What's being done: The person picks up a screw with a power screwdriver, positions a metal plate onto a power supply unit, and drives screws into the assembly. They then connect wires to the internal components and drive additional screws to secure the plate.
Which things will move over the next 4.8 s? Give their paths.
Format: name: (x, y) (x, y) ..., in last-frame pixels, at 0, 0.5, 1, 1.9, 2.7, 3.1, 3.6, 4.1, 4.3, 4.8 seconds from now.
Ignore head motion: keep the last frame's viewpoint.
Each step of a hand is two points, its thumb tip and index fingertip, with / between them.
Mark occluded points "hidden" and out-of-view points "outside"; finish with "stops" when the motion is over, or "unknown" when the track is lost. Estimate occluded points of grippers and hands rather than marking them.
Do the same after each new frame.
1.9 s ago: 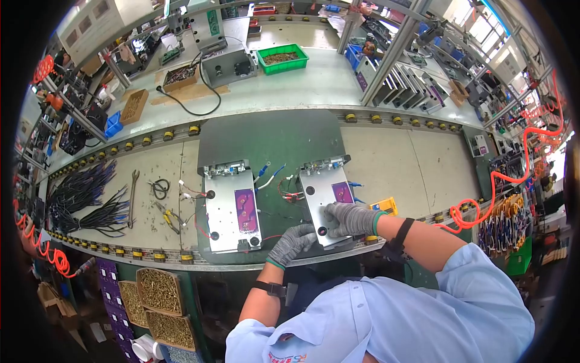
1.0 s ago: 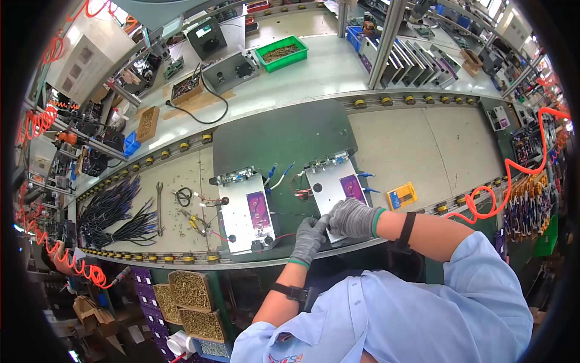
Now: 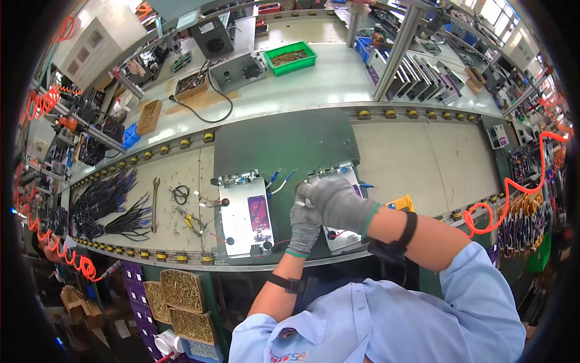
thin brown wire with white connector: (298, 186) (297, 186) (296, 186) (296, 185) (299, 184) (331, 189) (298, 185) (298, 185) hidden hidden
left hand: (315, 198)/(314, 193) (313, 190)/(311, 183) (306, 201)/(308, 198) (315, 200)/(318, 196) (314, 199)/(315, 190) (280, 194)/(292, 196) (311, 195)/(312, 199) (312, 186)/(318, 197) (330, 191)/(322, 193) (318, 177)/(322, 195)
right hand: (305, 209)/(309, 197) (297, 199)/(305, 192) (310, 198)/(314, 193) (326, 211)/(333, 197) (325, 212)/(330, 192) (333, 190)/(340, 192) (328, 219)/(334, 215) (325, 224)/(328, 219) (328, 226)/(333, 219) (327, 205)/(325, 192)

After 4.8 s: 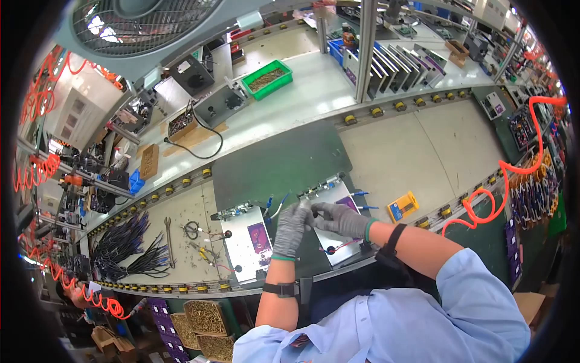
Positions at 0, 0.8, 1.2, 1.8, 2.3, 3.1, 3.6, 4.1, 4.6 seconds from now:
black wire with white connector: (304, 204) (275, 211) (291, 210) (314, 228) (317, 220) (325, 218) (327, 211) (328, 221) (312, 233)
left hand: (303, 199)/(312, 214) (283, 216)/(287, 216) (288, 213)/(296, 214) (309, 224)/(312, 219) (314, 220)/(312, 216) (316, 216)/(304, 224) (317, 239)/(315, 227) (330, 231)/(322, 217) (321, 228)/(317, 228)
right hand: (318, 223)/(316, 210) (316, 213)/(319, 218) (320, 229)/(327, 226) (322, 238)/(322, 232) (320, 239)/(324, 233) (339, 223)/(330, 215) (329, 215)/(327, 211) (329, 230)/(325, 227) (354, 260)/(349, 258)

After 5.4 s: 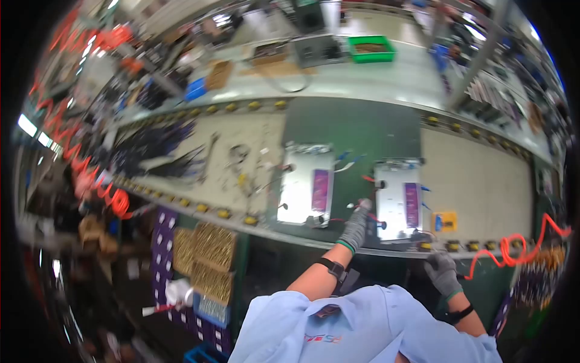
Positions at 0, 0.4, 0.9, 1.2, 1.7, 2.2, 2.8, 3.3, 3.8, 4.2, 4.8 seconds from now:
silver pneumatic screwdriver: hidden (436, 270) (375, 294) (262, 304) (225, 306) (280, 306) (297, 334) (404, 327) (409, 285) (393, 294) (385, 318)
left hand: (367, 205)/(369, 214) (242, 267)/(242, 268) (190, 251)/(186, 249) (185, 250)/(186, 247) (171, 253)/(170, 253) (178, 251)/(181, 253) (190, 251)/(198, 252) (353, 277)/(357, 273) (410, 268)/(409, 279) (390, 280)/(389, 280) (359, 285)/(359, 289)
right hand: (426, 266)/(430, 260) (434, 272)/(446, 268) (378, 305)/(395, 294) (261, 331)/(272, 309) (223, 326)/(237, 307) (273, 331)/(285, 313) (304, 362)/(295, 336) (406, 352)/(396, 321) (413, 306)/(424, 292) (405, 319)/(414, 312) (371, 335)/(377, 316)

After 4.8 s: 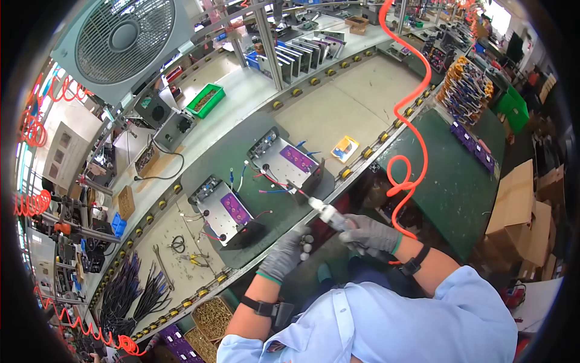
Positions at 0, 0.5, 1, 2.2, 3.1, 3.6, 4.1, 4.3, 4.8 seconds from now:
silver pneumatic screwdriver: (340, 222) (348, 246) (356, 224) (347, 230) (340, 229) (348, 233) (380, 225) (385, 218) (389, 209)
small brass screw: hidden (291, 226) (295, 203) (303, 196) (301, 192) hidden hidden hidden hidden
small brass screw: hidden hidden hidden hidden hidden hidden (326, 195) (329, 191) (340, 185)
left hand: (301, 227)/(309, 231) (284, 215)/(288, 211) (284, 200)/(291, 206) (284, 187)/(287, 200) (290, 184)/(290, 197) (287, 210)/(288, 206) (322, 191)/(329, 194) (322, 183)/(328, 190) (333, 180)/(336, 188)
right hand: (344, 241)/(338, 230) (354, 266)/(352, 244) (364, 236)/(356, 231) (348, 238)/(346, 238) (339, 227)/(339, 238) (348, 232)/(346, 243) (394, 228)/(376, 235) (400, 221)/(381, 228) (402, 210)/(385, 221)

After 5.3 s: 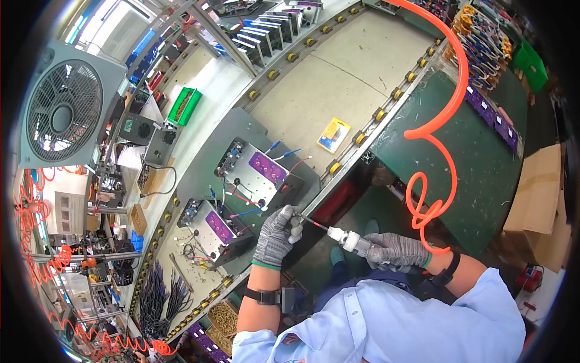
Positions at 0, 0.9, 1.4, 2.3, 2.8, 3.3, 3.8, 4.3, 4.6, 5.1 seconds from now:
silver pneumatic screwdriver: (359, 244) (352, 249) (346, 228) (343, 212) (343, 214) (341, 214) (334, 217) (264, 304) (249, 311) (248, 316)
small brass screw: (298, 215) (296, 216) (294, 186) (295, 175) (294, 176) (289, 174) hidden hidden hidden hidden
left hand: (287, 208)/(298, 210) (290, 205)/(294, 213) (268, 198)/(273, 191) (288, 188)/(281, 173) (288, 190)/(279, 177) (289, 190)/(279, 180) (237, 272)/(248, 277) (228, 266)/(236, 264) (222, 282)/(227, 278) (216, 284)/(223, 284)
right hand: (370, 256)/(360, 251) (365, 256)/(356, 260) (353, 231)/(351, 243) (343, 212)/(345, 223) (341, 210)/(345, 225) (337, 215)/(340, 222) (331, 223)/(338, 221) (262, 315)/(272, 302) (251, 314)/(255, 313) (248, 318)/(259, 321)

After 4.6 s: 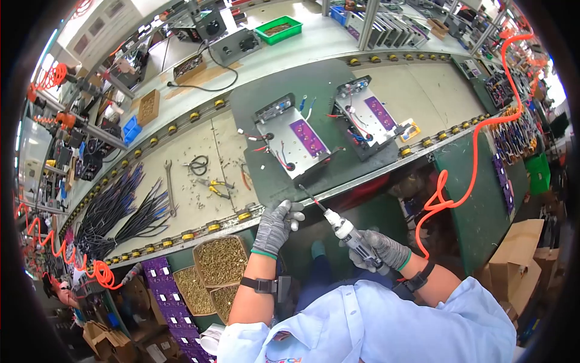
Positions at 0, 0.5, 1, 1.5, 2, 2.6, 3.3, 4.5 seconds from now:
silver pneumatic screwdriver: (352, 238) (338, 247) (341, 255) (333, 226) (338, 235) (342, 240) (339, 239) (337, 229)
small brass screw: (300, 186) (287, 207) (288, 216) (301, 181) (299, 189) (300, 196) (296, 196) (300, 182)
left hand: (286, 201)/(292, 199) (277, 201)/(286, 205) (285, 208)/(289, 212) (291, 164)/(291, 175) (284, 181)/(289, 191) (285, 188)/(290, 195) (285, 189)/(292, 195) (290, 166)/(288, 177)
right hand: (374, 234)/(344, 246) (356, 243)/(338, 259) (355, 248)/(340, 266) (339, 229)/(332, 237) (346, 237)/(337, 247) (353, 246)/(340, 252) (347, 246)/(337, 248) (342, 235)/(335, 239)

